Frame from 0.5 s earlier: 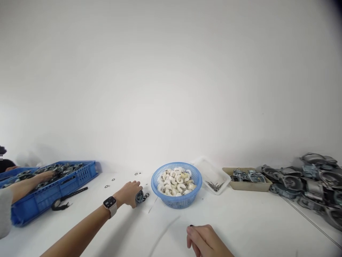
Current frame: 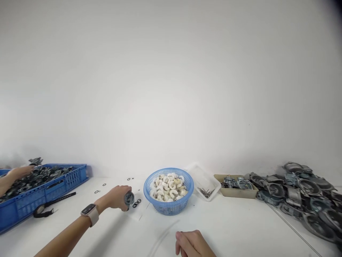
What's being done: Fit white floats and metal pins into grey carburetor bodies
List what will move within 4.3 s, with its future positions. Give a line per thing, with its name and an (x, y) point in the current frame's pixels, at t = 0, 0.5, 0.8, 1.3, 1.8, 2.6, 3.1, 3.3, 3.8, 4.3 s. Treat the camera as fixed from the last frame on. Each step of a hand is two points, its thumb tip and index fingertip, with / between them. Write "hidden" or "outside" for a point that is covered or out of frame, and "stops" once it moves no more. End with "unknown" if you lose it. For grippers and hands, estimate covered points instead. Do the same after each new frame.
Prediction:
grey carburetor body: (129, 198) (153, 226) (169, 233) (170, 245) (171, 248) (171, 251) (169, 249) (167, 247) (166, 246) (169, 248)
white plastic float: hidden hidden hidden hidden hidden (173, 192) (168, 193) (171, 230) (169, 245) (172, 246)
left hand: (126, 209)/(129, 197) (151, 247)/(155, 217) outside/(172, 229) outside/(173, 238) outside/(174, 243) outside/(173, 242) outside/(177, 235) outside/(175, 236) outside/(171, 238) outside/(173, 241)

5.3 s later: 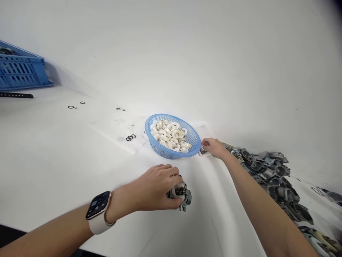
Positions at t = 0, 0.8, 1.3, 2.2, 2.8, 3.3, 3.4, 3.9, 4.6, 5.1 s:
small metal pin: hidden (199, 182) (186, 184) (187, 185) (187, 185) (186, 186) (187, 187) (187, 189) stops
left hand: (180, 201)/(179, 190) (181, 200)/(181, 187) (180, 197)/(181, 187) (179, 197)/(183, 187) (179, 198)/(183, 188) (181, 199)/(184, 188) stops
right hand: (200, 146)/(201, 144) (200, 176)/(199, 176) (188, 182)/(187, 182) (188, 181)/(188, 181) (188, 181)/(189, 182) (192, 183)/(185, 180) (194, 187)/(186, 179) (190, 195)/(186, 180) stops

